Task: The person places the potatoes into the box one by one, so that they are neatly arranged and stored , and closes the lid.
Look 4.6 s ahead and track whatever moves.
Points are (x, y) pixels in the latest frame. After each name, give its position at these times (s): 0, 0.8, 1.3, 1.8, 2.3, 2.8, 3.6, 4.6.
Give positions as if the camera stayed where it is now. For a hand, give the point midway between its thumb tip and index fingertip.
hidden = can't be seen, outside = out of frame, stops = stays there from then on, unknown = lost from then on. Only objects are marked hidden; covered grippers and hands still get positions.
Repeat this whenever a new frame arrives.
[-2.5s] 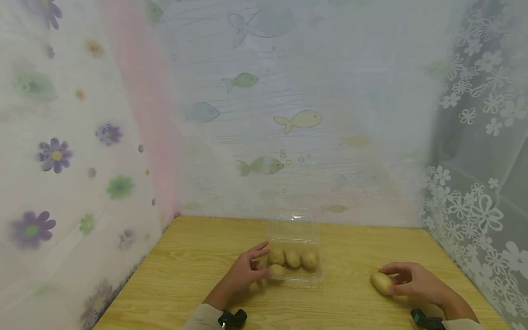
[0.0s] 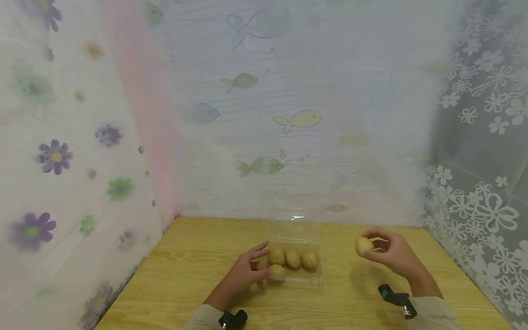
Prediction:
yellow potato: (364, 247) (342, 249) (332, 257) (320, 259) (315, 263) (313, 266) (309, 270) (303, 273)
right hand: (359, 244) (336, 247) (325, 256) (315, 257) (310, 262) (308, 265) (303, 270) (298, 270)

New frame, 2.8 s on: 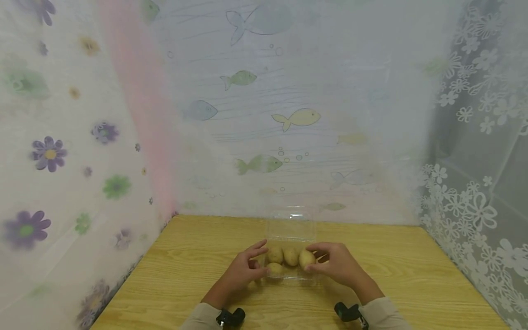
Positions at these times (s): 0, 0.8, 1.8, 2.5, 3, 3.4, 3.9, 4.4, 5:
yellow potato: (307, 260) (303, 264) (298, 266) (295, 268) stops
right hand: (302, 259) (297, 263) (292, 264) stops

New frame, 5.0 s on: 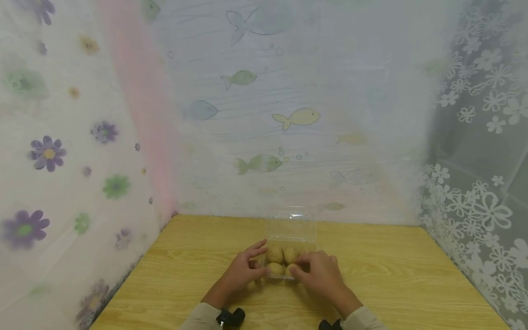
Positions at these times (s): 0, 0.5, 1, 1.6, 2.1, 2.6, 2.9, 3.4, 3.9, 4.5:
left hand: (268, 257) (267, 257) (268, 259) (268, 258) (267, 256) (264, 246) (264, 240) (259, 226) (258, 223) (261, 220)
right hand: (288, 266) (288, 266) (289, 268) (289, 268) (293, 264) (308, 250) (316, 241) (315, 231) (311, 224) (308, 222)

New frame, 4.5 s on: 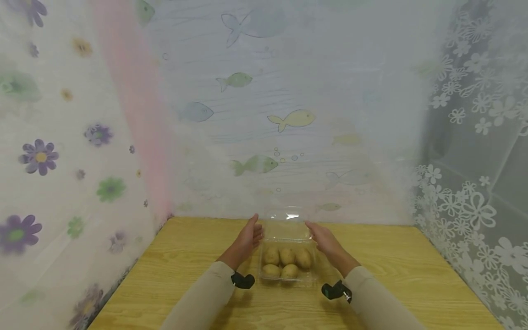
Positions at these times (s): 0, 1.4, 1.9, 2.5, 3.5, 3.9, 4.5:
clear plastic box's hinged lid: (286, 223) (288, 218) (288, 220) (289, 226) (288, 250) (287, 251) (288, 257)
left hand: (258, 220) (258, 220) (257, 222) (254, 229) (256, 241) (258, 246) (258, 253)
right hand: (304, 222) (311, 224) (314, 227) (318, 232) (315, 247) (312, 253) (313, 261)

